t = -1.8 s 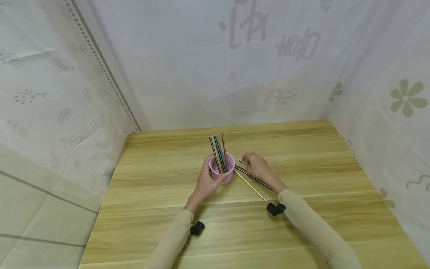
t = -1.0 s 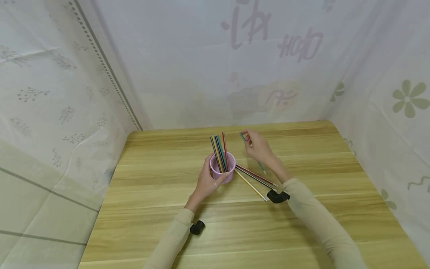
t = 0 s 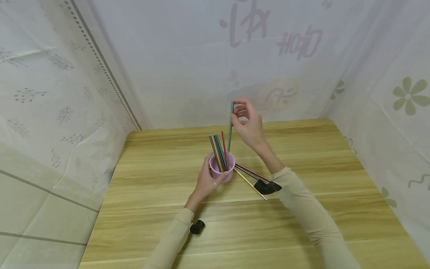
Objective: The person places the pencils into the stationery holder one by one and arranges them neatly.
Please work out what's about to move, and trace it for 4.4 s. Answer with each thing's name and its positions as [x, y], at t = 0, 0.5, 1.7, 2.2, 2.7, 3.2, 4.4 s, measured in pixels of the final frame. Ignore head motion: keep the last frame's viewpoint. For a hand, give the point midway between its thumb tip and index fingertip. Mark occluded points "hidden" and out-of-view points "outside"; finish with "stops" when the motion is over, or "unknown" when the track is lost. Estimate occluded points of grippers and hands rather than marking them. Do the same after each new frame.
teal pencil: [230, 128] [223, 146] hidden hidden hidden hidden hidden
red pencil: [255, 174] [255, 174] [255, 174] [255, 174] [255, 174] [242, 163] [242, 139]
right hand: [228, 109] [217, 129] [233, 144] [235, 157] [238, 164] [236, 163] [237, 125]

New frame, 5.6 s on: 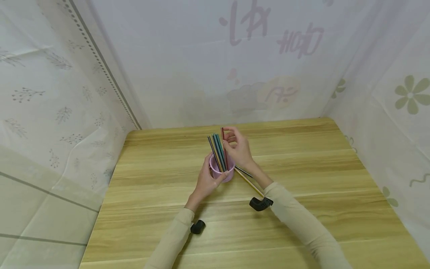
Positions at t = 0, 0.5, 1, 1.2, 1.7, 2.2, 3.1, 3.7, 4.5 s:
dark navy pencil: [250, 175] [250, 175] [250, 175] [250, 175] [250, 175] [250, 175] [257, 164] [246, 148] [226, 145]
right hand: [218, 136] [221, 141] [229, 143] [233, 146] [238, 156] [237, 168] [241, 154] [236, 132] [220, 128]

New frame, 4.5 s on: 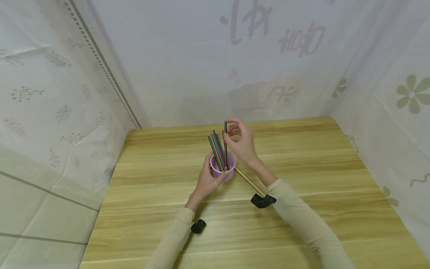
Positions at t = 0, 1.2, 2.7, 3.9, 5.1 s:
dark navy pencil: [226, 146] [213, 153] stops
yellow pencil: [251, 183] [251, 183] [251, 177] [249, 148] [226, 144]
right hand: [221, 128] [233, 145] [243, 174] [244, 137] [220, 135]

